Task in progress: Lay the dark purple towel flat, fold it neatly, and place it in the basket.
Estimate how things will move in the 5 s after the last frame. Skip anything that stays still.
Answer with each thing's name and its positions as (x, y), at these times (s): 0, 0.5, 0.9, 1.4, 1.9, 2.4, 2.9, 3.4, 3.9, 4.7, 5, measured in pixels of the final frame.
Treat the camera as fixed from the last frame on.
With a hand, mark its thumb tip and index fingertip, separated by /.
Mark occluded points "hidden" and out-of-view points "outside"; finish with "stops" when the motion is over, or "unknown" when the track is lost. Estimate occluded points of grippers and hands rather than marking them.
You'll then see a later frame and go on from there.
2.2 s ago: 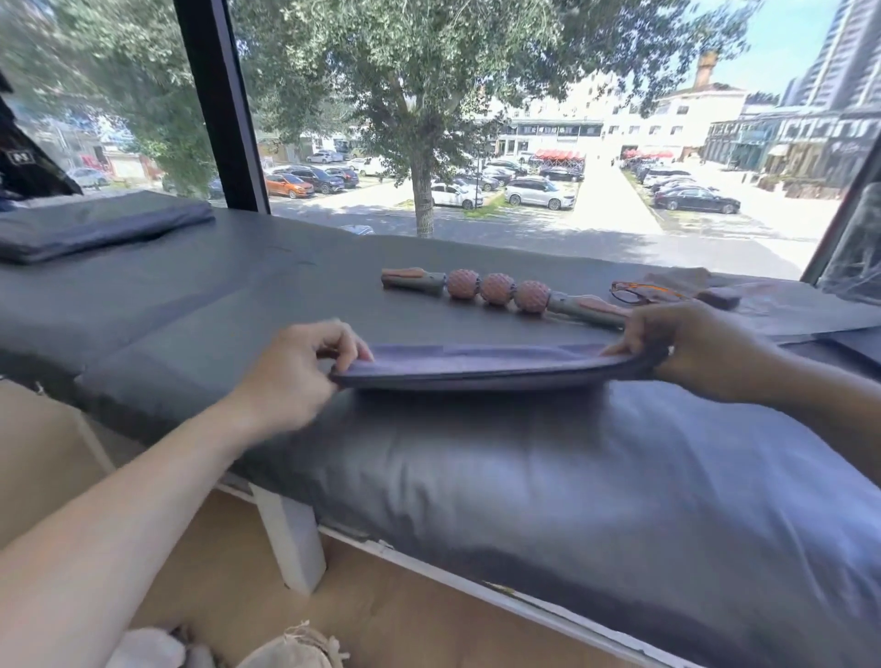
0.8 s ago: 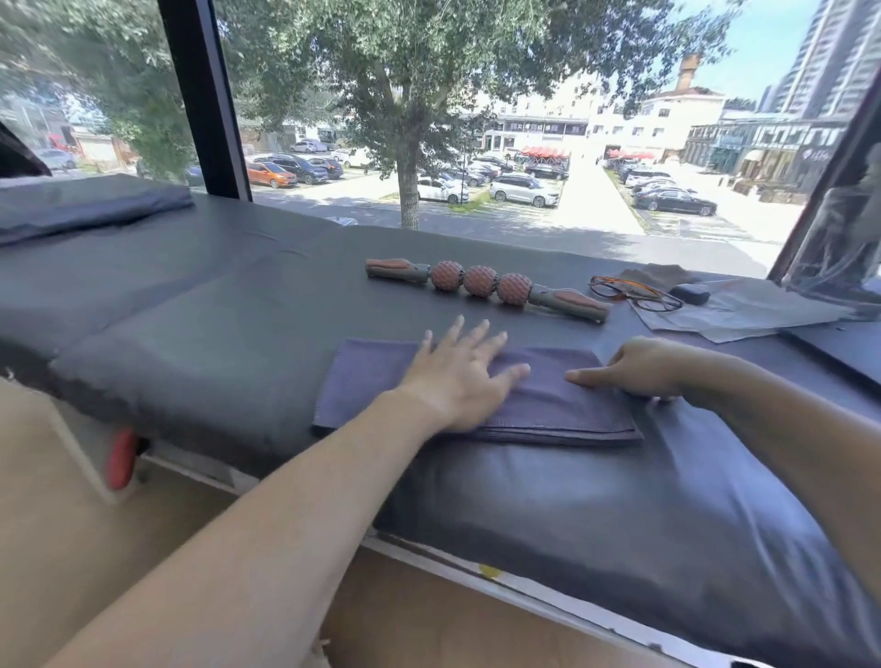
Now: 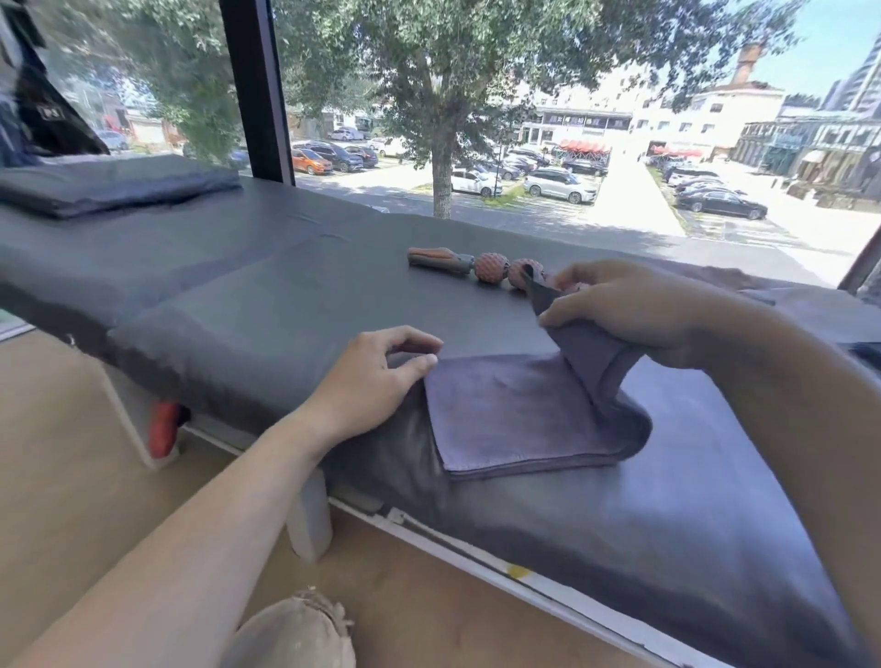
dark purple towel: (557, 399) (494, 441) (492, 427) (500, 441) (518, 408) (489, 393) (484, 361) (483, 367) (484, 387) (489, 417) (487, 362)
left hand: (433, 361)/(443, 353) (412, 349)/(431, 347) (430, 355)/(429, 345) (501, 396)/(490, 355) (509, 422)/(492, 356) (489, 335)/(489, 313) (439, 350)/(445, 326) (435, 311)/(436, 303) (428, 377)/(431, 353) (468, 437)/(460, 374) (466, 397)/(463, 334)
right hand: (541, 323)/(555, 321) (445, 369)/(451, 366) (454, 347)/(447, 355) (486, 381)/(484, 344) (532, 383)/(567, 388) (500, 366)/(484, 277) (523, 342)/(509, 338) (528, 315)/(523, 306) (529, 381)/(534, 364) (514, 439)/(541, 391) (515, 405)/(506, 328)

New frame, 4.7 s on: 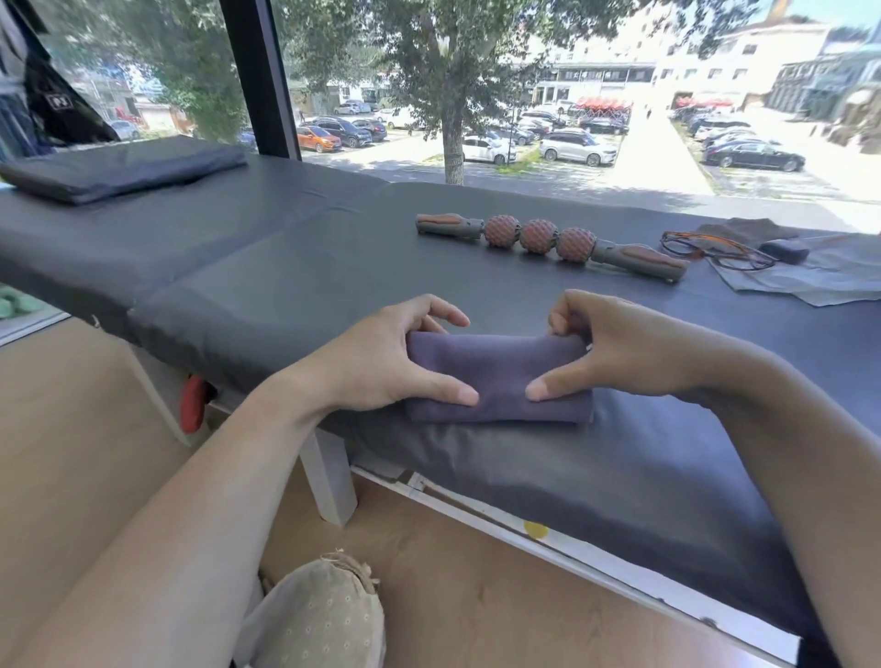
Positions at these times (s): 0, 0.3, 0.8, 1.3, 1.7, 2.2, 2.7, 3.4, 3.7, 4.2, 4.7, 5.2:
dark purple towel: (500, 376) (496, 320) (496, 345) (426, 333) (297, 456) (189, 519) (298, 651) outside (286, 648) (309, 666) stops
left hand: (479, 397)/(470, 335) (476, 358)/(470, 293) (477, 368)/(455, 355) (443, 357)/(443, 332) (287, 405)/(274, 387) (150, 462)/(140, 482) (161, 523)/(156, 514) (173, 535)/(170, 518) (176, 536)/(172, 518) (157, 544)/(155, 525) (76, 580)/(69, 573) (54, 561)/(37, 564)
right hand: (526, 397)/(554, 349) (527, 363)/(515, 286) (533, 357)/(523, 324) (439, 322)/(429, 306) (235, 454)/(287, 361) (189, 552)/(186, 541) outside/(311, 652) (328, 666)/(331, 658) outside outside outside (60, 534)/(16, 519)

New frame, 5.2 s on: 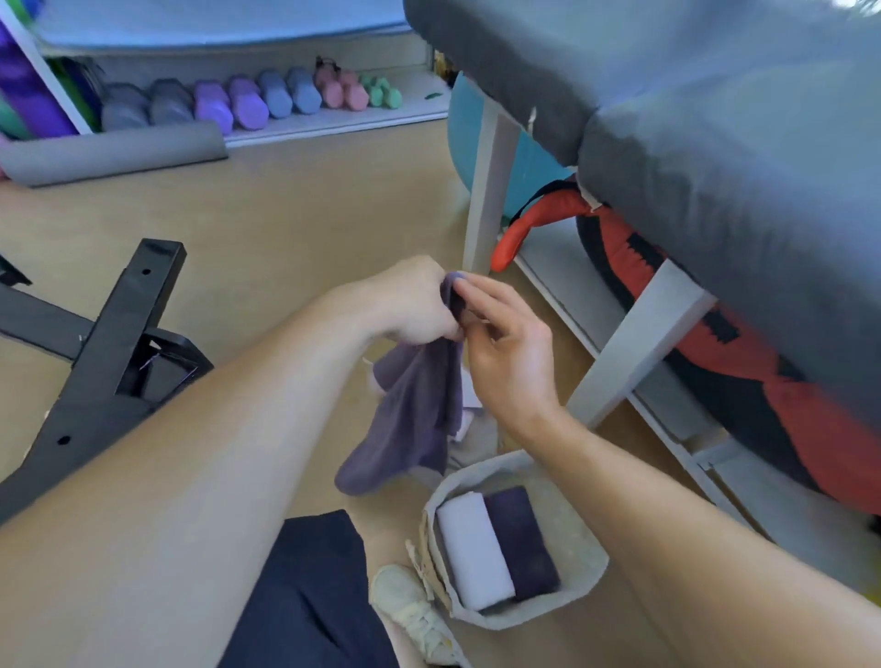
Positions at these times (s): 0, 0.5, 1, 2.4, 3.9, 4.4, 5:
dark purple towel: (413, 402) outside hidden outside outside outside outside
left hand: (462, 333)/(446, 326) outside outside outside outside unknown
right hand: (475, 312)/(456, 279) outside unknown

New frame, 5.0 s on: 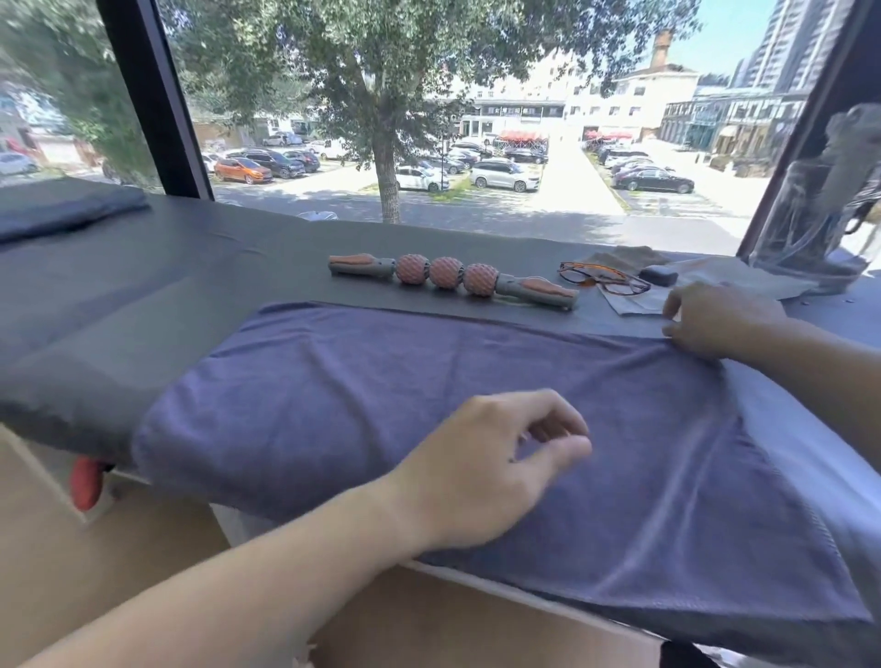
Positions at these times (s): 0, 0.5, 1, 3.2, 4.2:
dark purple towel: (475, 386) (449, 434) (450, 429) (428, 399) (229, 425)
left hand: (582, 438)/(584, 435) (318, 331)/(286, 312) (285, 304)/(287, 306) (363, 366)/(359, 401) (153, 454)/(141, 486)
right hand: (664, 326)/(670, 325) (506, 356)/(498, 325) (504, 355)/(491, 323) (496, 170)/(501, 179) (277, 290)/(280, 304)

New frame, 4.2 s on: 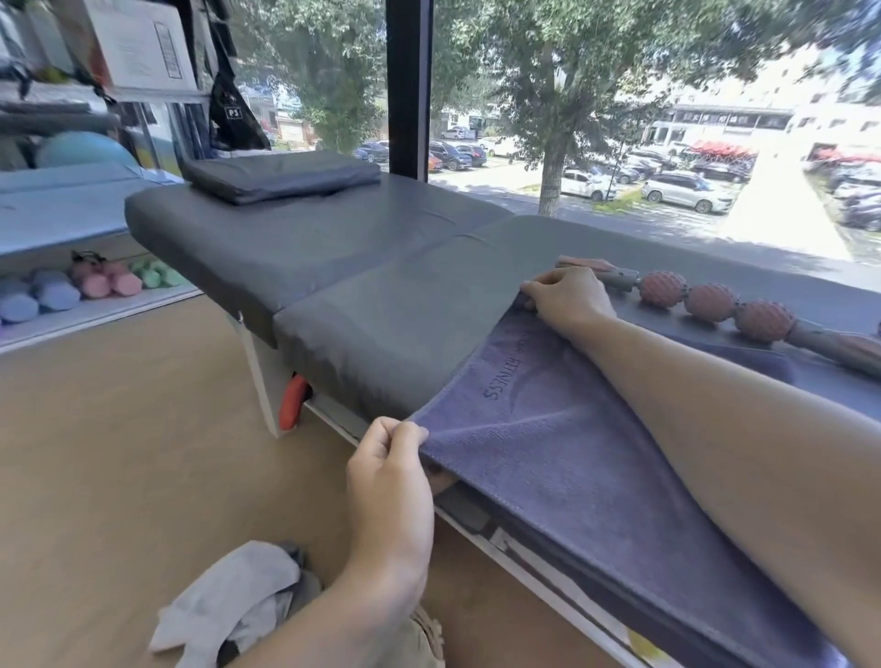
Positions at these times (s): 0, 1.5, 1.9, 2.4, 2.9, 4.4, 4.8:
dark purple towel: (578, 448) (654, 449) (716, 503) (716, 503) (716, 503) (652, 447) (722, 474)
left hand: (420, 428)/(408, 456) (585, 449)/(537, 390) (717, 613)/(758, 594) (675, 517)/(655, 439) (610, 417)/(579, 350) (708, 631)/(757, 540) (609, 413)/(590, 448)
right hand: (525, 283)/(522, 299) (721, 359)/(759, 362) (584, 381)/(557, 353) (574, 365)/(555, 322) (613, 405)/(577, 357) (778, 390)/(824, 414) outside

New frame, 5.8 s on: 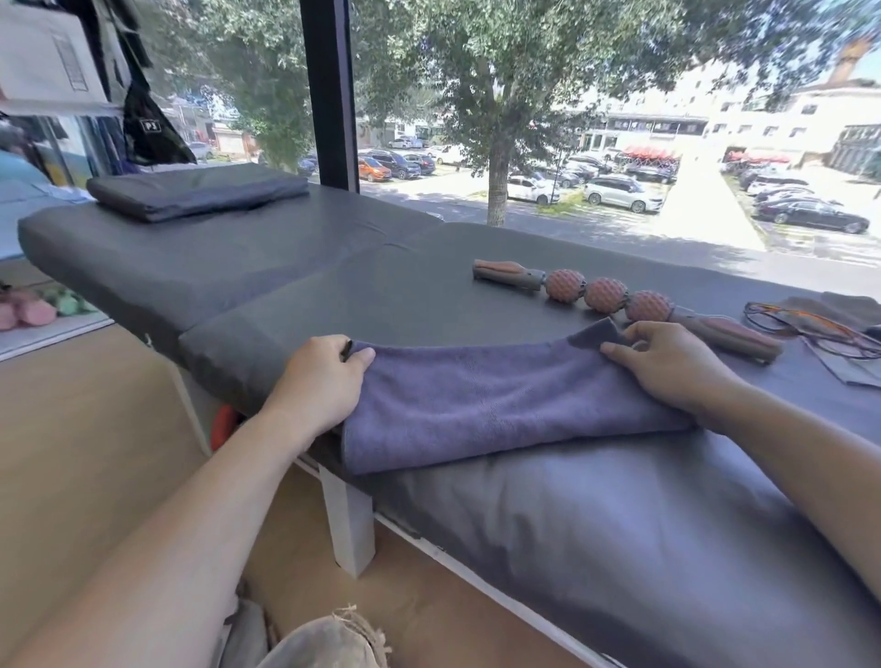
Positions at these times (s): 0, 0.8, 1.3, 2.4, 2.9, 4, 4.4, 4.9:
dark purple towel: (507, 402) (494, 411) (507, 401) (566, 434) stops
left hand: (367, 347)/(364, 370) (471, 381)/(456, 346) (426, 380)/(388, 374) (413, 451)/(424, 431) (415, 396)/(445, 373) (424, 350)/(439, 327) (419, 327)/(419, 301) (508, 400)/(497, 361)
right hand: (600, 344)/(615, 360) (477, 368)/(461, 338) (555, 367)/(576, 350) (735, 507)/(728, 487) (761, 448)/(719, 439) (652, 387)/(641, 384) (644, 442)/(632, 377) (582, 414)/(581, 369)

